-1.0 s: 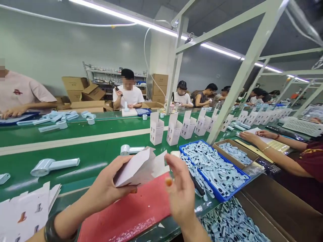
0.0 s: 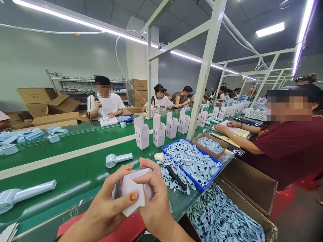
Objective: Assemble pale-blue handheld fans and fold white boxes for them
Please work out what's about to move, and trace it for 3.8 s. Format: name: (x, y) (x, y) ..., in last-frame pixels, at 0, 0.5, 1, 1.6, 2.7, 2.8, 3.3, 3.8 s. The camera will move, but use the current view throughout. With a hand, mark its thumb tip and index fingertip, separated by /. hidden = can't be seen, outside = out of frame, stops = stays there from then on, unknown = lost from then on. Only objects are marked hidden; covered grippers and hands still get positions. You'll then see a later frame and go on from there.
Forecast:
white printed fan box: (134, 191) (96, 210) (82, 218) (60, 234) (91, 221) (111, 202) (130, 136) (139, 132)
pale-blue handheld fan: (118, 159) (118, 159) (118, 159) (118, 159) (118, 159) (118, 159) (129, 156) (141, 152)
left hand: (132, 199)/(138, 187) (107, 194)/(115, 186) (122, 194)/(126, 177) (110, 200)/(117, 166) (122, 214)/(122, 166) (144, 209)/(125, 166) (128, 149)/(122, 141) (137, 151)/(139, 149)
right hand: (134, 190)/(133, 186) (118, 224)/(133, 172) (123, 218)/(129, 181) (126, 224)/(133, 183) (152, 193)/(146, 159) (165, 190)/(154, 163) (134, 143)/(138, 136) (140, 143)/(147, 135)

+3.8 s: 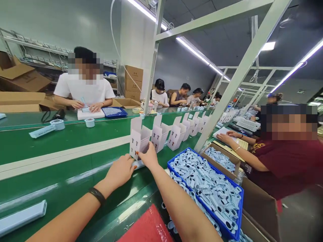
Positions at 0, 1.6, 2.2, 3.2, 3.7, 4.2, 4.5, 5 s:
white printed fan box: (140, 139) (175, 135) stops
pale-blue handheld fan: (137, 163) outside stops
bunch of pale-blue cover plates: hidden (204, 178) (201, 179) (176, 206) (179, 205) (179, 205) (177, 206) (177, 208)
left hand: (135, 165)/(137, 162) (168, 204)/(171, 178) (205, 171)/(198, 164) (176, 192)/(176, 186) (176, 159)/(171, 154) unknown
right hand: (137, 152)/(147, 141) (201, 201)/(207, 182) (202, 193)/(210, 174) (175, 237)/(172, 202) (222, 224)/(220, 206) (229, 222)/(225, 207) outside/(205, 219) (209, 231)/(202, 217)

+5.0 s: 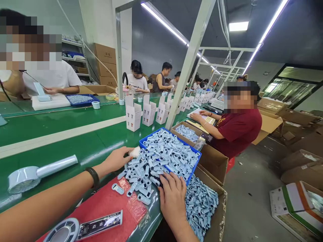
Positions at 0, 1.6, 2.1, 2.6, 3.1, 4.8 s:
pale-blue handheld fan: (86, 227) hidden hidden (74, 235) outside (137, 129)
pale-blue handle cover plate: hidden hidden hidden (87, 231) outside (140, 131)

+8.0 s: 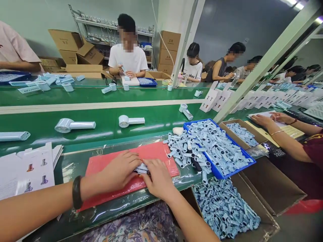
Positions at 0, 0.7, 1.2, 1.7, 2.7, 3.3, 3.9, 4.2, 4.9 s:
pale-blue handheld fan: (138, 169) (160, 121) (172, 109) stops
pale-blue handheld fan: (131, 121) (131, 121) (131, 121) (143, 124) (140, 157) (148, 171) (152, 107) (169, 111) (169, 111)
pale-blue handheld fan: (75, 125) (75, 125) (75, 125) (75, 125) (75, 125) (75, 125) (75, 125) (107, 119) (144, 162)
pale-blue handle cover plate: (142, 167) (160, 122) (173, 111) stops
pale-blue handle cover plate: hidden hidden hidden (160, 159) (145, 157) (151, 169) (153, 108) (170, 113) (170, 113)
left hand: (137, 170)/(143, 166) (155, 120)/(160, 119) unknown
right hand: (143, 174)/(142, 160) (173, 152)/(169, 149) unknown

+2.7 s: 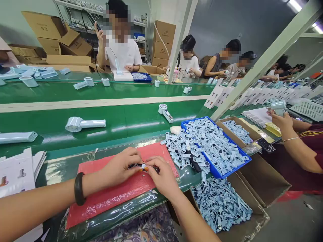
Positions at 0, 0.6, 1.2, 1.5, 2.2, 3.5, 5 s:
pale-blue handheld fan: (137, 166) (147, 184) (148, 107) (168, 112) stops
pale-blue handheld fan: (85, 124) (85, 124) (85, 124) (96, 121) (143, 172) (146, 181) (145, 115)
pale-blue handle cover plate: (143, 166) (151, 181) (150, 109) (169, 114) stops
pale-blue handle cover plate: hidden hidden hidden (159, 159) (155, 167) (151, 179) (146, 118)
left hand: (141, 166)/(142, 170) (136, 181)/(144, 174) (144, 115)/(152, 109) (110, 118)/(106, 118) (141, 168)/(141, 166) (141, 178)/(146, 177) unknown
right hand: (148, 168)/(146, 169) (148, 182)/(146, 167) (180, 163)/(174, 158) (163, 167)/(159, 164) (161, 169)/(159, 165) (147, 179)/(143, 169) (171, 172)/(168, 169)

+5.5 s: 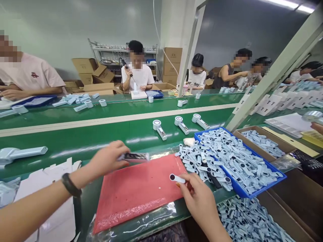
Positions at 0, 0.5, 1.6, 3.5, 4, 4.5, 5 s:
pale-blue handheld fan: (130, 157) (154, 177) (168, 199) hidden hidden hidden hidden
pale-blue handheld fan: (182, 103) (182, 103) (182, 103) (167, 103) (162, 126) (140, 188) (121, 205)
pale-blue handle cover plate: (177, 179) (162, 181) (164, 193) hidden hidden hidden hidden
left hand: (125, 160)/(127, 155) (161, 186)/(163, 179) (154, 198)/(161, 188) unknown
right hand: (180, 183)/(177, 179) (167, 184)/(164, 184) (167, 203)/(164, 182) (169, 106)/(166, 101) (154, 119)/(162, 118) (128, 175)/(142, 167) outside

